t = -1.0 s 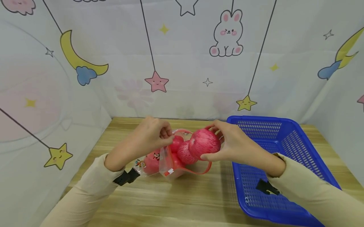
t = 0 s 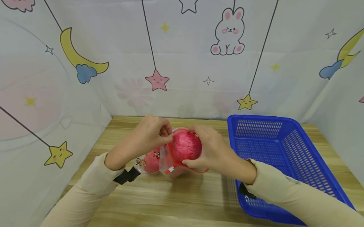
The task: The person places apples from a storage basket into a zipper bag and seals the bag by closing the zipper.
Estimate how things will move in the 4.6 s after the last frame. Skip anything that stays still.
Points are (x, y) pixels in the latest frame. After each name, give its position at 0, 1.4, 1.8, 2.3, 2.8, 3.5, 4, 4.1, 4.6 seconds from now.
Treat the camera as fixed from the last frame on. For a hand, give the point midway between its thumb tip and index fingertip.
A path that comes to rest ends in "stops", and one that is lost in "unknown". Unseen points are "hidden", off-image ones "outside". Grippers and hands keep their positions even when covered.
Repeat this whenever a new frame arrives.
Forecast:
red streaked apple: (187, 146) (191, 153) stops
clear bag with red zipper: (172, 154) (176, 154) (176, 153) (177, 154) stops
left hand: (168, 137) (169, 136) (170, 137) (172, 138) (173, 141) (174, 172) (168, 174) (167, 174) (165, 173)
right hand: (181, 146) (204, 138) (205, 136) (202, 138) (203, 139) (205, 138) (207, 139) stops

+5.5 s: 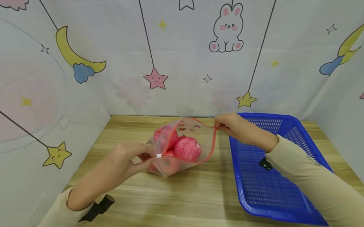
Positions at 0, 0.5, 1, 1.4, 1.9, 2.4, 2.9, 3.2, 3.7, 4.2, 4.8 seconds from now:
red streaked apple: (187, 150) (194, 148) (198, 152) (195, 147) (194, 147) (194, 147) (194, 147) (194, 147) (194, 147) hidden hidden
clear bag with red zipper: (181, 147) (184, 145) (189, 147) (187, 146) (186, 147) stops
left hand: (152, 160) (143, 144) (143, 134) (141, 130) stops
right hand: (214, 129) (219, 120) (227, 120) (221, 117) (219, 119) (217, 118) (203, 112) (183, 118) (154, 124) (142, 130) (142, 130)

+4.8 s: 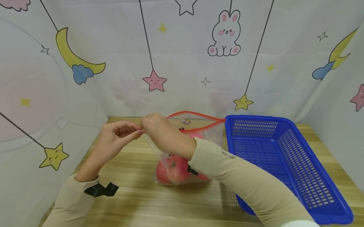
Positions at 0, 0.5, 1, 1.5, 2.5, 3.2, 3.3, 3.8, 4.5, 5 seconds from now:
right hand: (143, 131) (142, 133) (141, 134) (142, 134) (144, 134) (148, 135) (149, 135) (150, 135) stops

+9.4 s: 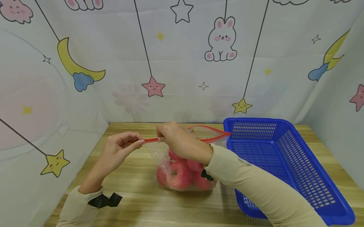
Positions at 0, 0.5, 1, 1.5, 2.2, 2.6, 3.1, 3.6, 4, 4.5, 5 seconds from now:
right hand: (157, 141) (159, 141) (160, 141) (162, 142) (162, 140) (162, 140) (163, 140) (164, 140) (165, 139) stops

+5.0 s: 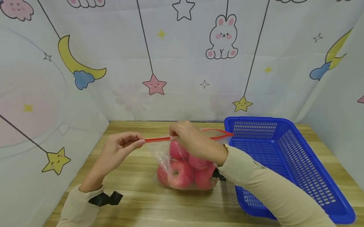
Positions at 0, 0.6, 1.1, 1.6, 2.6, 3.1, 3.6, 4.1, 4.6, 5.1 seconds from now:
right hand: (169, 139) (170, 138) (171, 138) (172, 138) (175, 139) (176, 138) (178, 138) (179, 138) stops

